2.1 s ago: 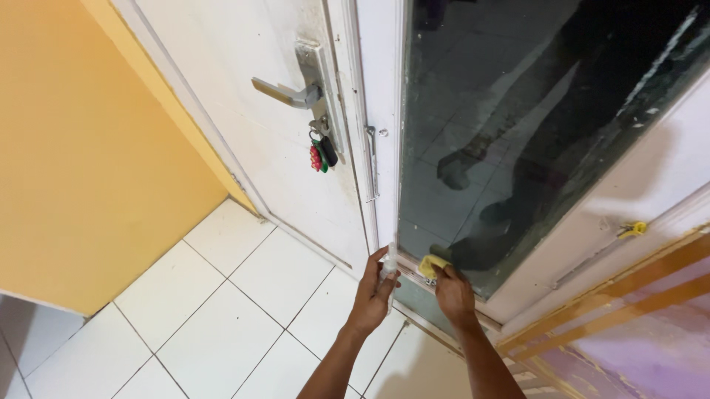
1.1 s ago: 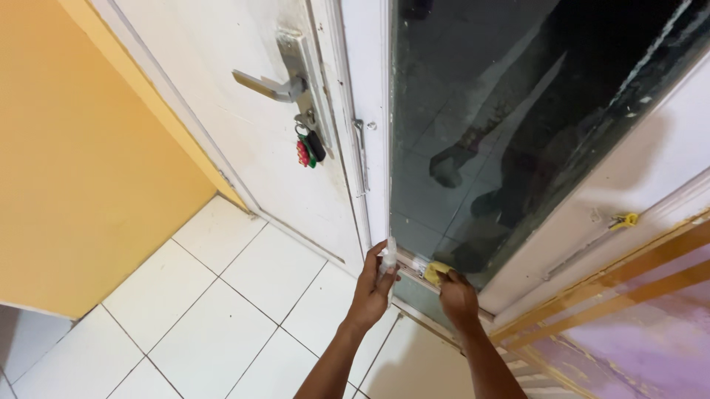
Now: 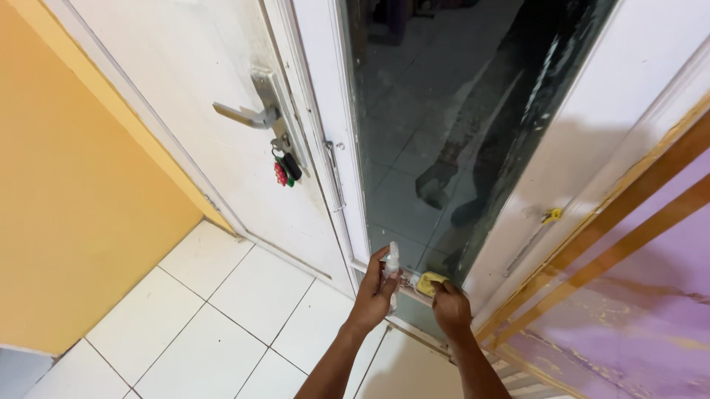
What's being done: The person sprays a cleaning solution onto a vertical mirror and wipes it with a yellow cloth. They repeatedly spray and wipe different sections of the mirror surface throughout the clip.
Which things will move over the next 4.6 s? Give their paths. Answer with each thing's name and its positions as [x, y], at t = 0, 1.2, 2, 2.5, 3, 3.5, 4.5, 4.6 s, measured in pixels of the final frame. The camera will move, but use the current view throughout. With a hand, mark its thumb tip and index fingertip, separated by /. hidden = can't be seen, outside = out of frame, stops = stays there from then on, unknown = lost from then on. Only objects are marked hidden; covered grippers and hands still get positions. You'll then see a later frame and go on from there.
small clear spray bottle: [392, 269] [408, 232] [406, 203] [410, 182] [424, 159] [496, 41] [454, 102] [454, 99]
yellow cloth: [432, 284] [476, 235] [464, 212] [495, 202] [541, 113] [569, 81] [543, 86] [521, 125]
left hand: [396, 275]/[392, 248] [414, 231]/[406, 200] [416, 202]/[406, 169] [419, 182]/[409, 145] [426, 152]/[432, 128] [506, 15]/[528, 22] [459, 76]/[478, 72] [456, 73]/[473, 69]
right hand: [438, 295]/[434, 282] [480, 252]/[480, 228] [473, 234]/[475, 206] [494, 218]/[507, 191] [521, 146]/[544, 108] [544, 124]/[568, 80] [532, 118]/[552, 73] [512, 150]/[527, 112]

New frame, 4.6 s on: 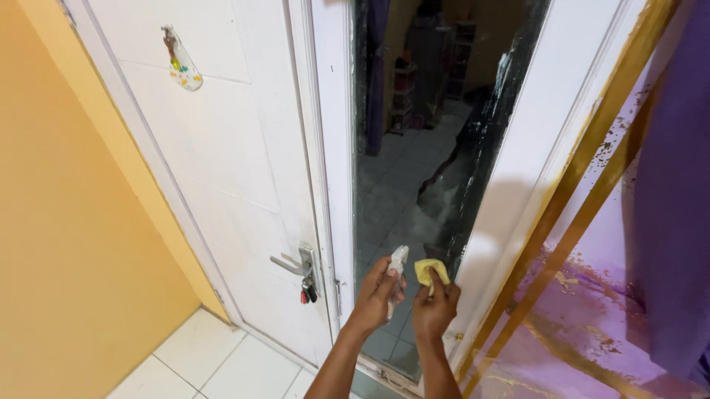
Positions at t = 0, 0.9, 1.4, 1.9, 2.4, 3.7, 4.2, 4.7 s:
small clear spray bottle: [395, 276] [396, 278] [385, 275] [382, 278] [388, 284] [381, 293] [383, 297] [376, 298]
yellow cloth: [432, 272] [442, 230] [424, 268] [431, 230] [441, 202] [437, 198] [441, 194] [426, 268]
left hand: [395, 270]/[403, 260] [393, 269]/[402, 262] [382, 263]/[392, 254] [380, 267]/[389, 257] [385, 273]/[396, 264] [380, 280]/[392, 271] [381, 282]/[392, 276] [373, 284]/[384, 274]
right hand: [429, 283]/[434, 266] [443, 246]/[443, 229] [428, 278]/[427, 262] [440, 250]/[433, 227] [446, 227]/[443, 205] [446, 220]/[438, 202] [444, 216]/[440, 199] [432, 280]/[428, 262]

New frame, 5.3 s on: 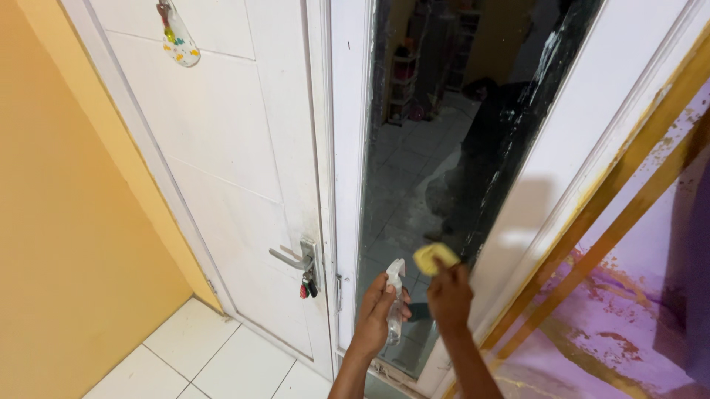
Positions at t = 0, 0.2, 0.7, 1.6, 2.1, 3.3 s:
yellow cloth: [435, 258] [434, 262] [433, 246] [413, 271] [452, 210] [464, 177]
left hand: [392, 284]/[403, 273] [391, 283]/[402, 273] [389, 282]/[400, 271] [382, 284]/[392, 272] [378, 282]/[390, 274] [386, 288]/[397, 276]
right hand: [441, 272]/[438, 254] [441, 274]/[437, 258] [437, 262]/[437, 244] [418, 281]/[414, 267] [451, 230]/[453, 215] [460, 202]/[461, 184]

